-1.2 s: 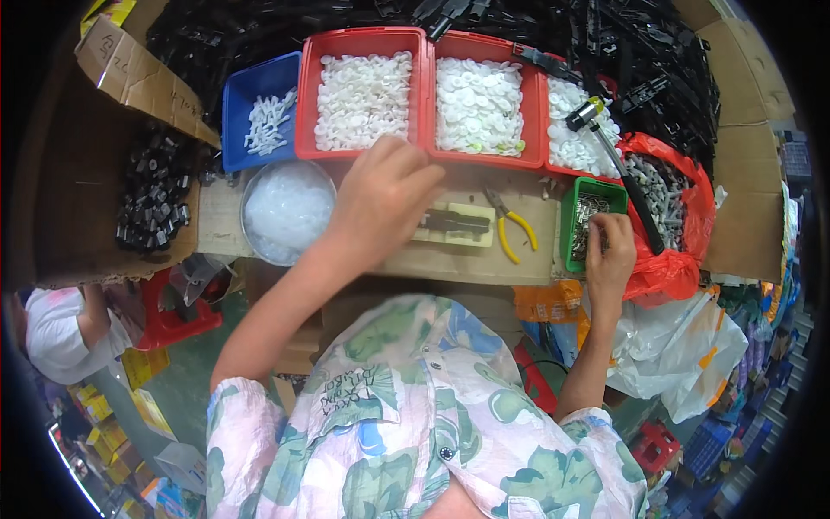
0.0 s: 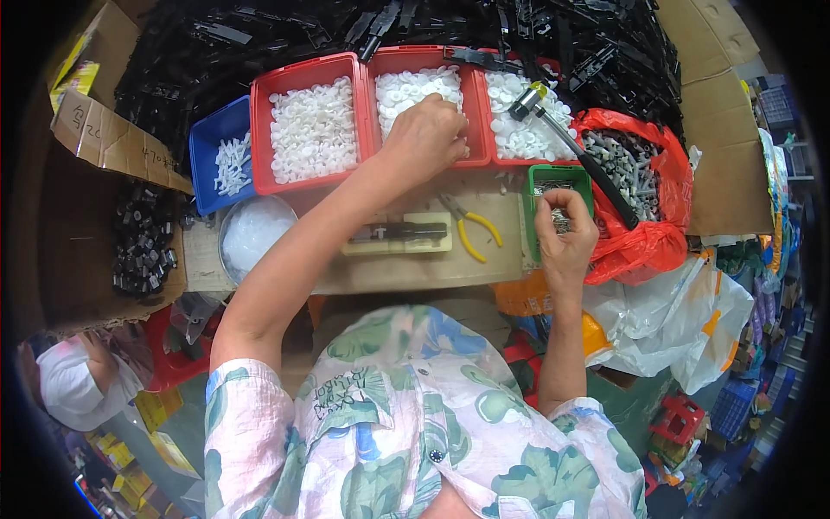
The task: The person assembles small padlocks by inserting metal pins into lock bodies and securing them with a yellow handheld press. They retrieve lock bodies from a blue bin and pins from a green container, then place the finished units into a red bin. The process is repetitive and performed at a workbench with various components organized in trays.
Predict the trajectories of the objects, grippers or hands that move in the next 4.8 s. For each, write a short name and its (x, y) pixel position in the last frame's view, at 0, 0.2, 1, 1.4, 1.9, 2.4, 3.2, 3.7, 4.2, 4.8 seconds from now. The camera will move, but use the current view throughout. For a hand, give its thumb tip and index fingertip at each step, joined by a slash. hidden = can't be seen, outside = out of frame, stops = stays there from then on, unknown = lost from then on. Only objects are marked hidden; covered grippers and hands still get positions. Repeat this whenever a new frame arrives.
thin metal pin: (536, 196) (525, 186) (475, 191) (437, 198) (428, 206) (395, 236) hidden hidden hidden hidden
small yellowish plastic gear: hidden hidden (464, 174) (433, 190) (426, 203) (400, 235) hidden hidden hidden hidden
left hand: (457, 140)/(457, 134) (461, 144)/(463, 137) (455, 175)/(456, 166) (424, 199)/(425, 188) (410, 216)/(413, 201) (375, 254)/(379, 238) (380, 274)/(392, 244) (404, 267)/(405, 236) (421, 244)/(412, 229) (397, 261)/(397, 241)
right hand: (543, 203)/(548, 200) (535, 195)/(540, 191) (485, 199)/(494, 196) (446, 209)/(454, 205) (431, 217)/(437, 208) (413, 237)/(413, 230) (406, 242)/(404, 235) (428, 231)/(423, 218) (431, 207)/(423, 199) (414, 232)/(411, 220)

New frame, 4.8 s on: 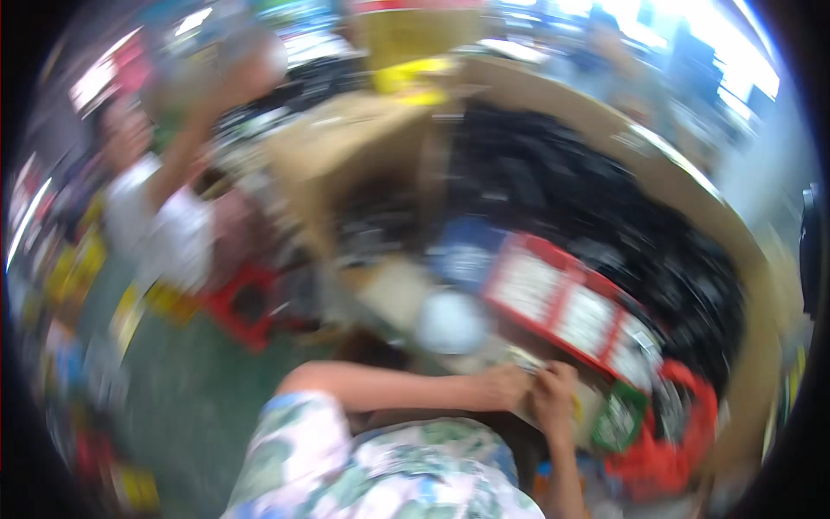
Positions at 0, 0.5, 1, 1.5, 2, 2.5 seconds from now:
left hand: (509, 398)/(518, 387) (495, 389)/(514, 375) (496, 390)/(517, 374) (570, 367)/(578, 360) (604, 350)/(605, 345) (602, 360)/(601, 355)
right hand: (535, 386)/(539, 378) (514, 382)/(523, 373) (545, 391)/(553, 374) (611, 425)/(615, 422) (606, 422)/(609, 424) (613, 415)/(617, 415)

